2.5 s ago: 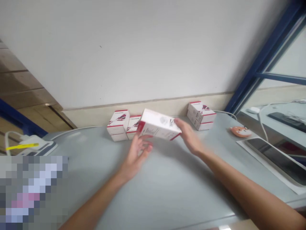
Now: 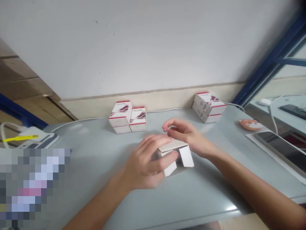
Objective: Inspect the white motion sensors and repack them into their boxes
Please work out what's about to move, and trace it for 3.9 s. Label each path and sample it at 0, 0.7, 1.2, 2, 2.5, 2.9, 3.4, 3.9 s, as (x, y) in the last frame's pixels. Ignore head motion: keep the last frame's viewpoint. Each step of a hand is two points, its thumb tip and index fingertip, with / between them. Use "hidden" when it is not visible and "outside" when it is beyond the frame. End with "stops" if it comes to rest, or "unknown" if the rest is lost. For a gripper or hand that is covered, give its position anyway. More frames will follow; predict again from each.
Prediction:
red and white detector box: (175, 157) (160, 139) (158, 132) (161, 139) (165, 134) (160, 141) (157, 160) (157, 160)
white motion sensor in plastic bag: hidden hidden (159, 131) (170, 123) (175, 119) (190, 109) (164, 131) (168, 137)
left hand: (163, 162)/(178, 160) (165, 147)/(142, 134) (155, 144)/(148, 134) (157, 147)/(168, 141) (162, 143)/(155, 124) (158, 138)/(158, 126) (160, 138)/(153, 123) (158, 133)/(162, 128)
right hand: (166, 130)/(165, 130) (179, 138)/(161, 128) (175, 135)/(171, 122) (164, 130)/(165, 132) (180, 112)/(181, 118) (203, 97)/(200, 106) (179, 111)/(178, 117) (180, 112)/(179, 116)

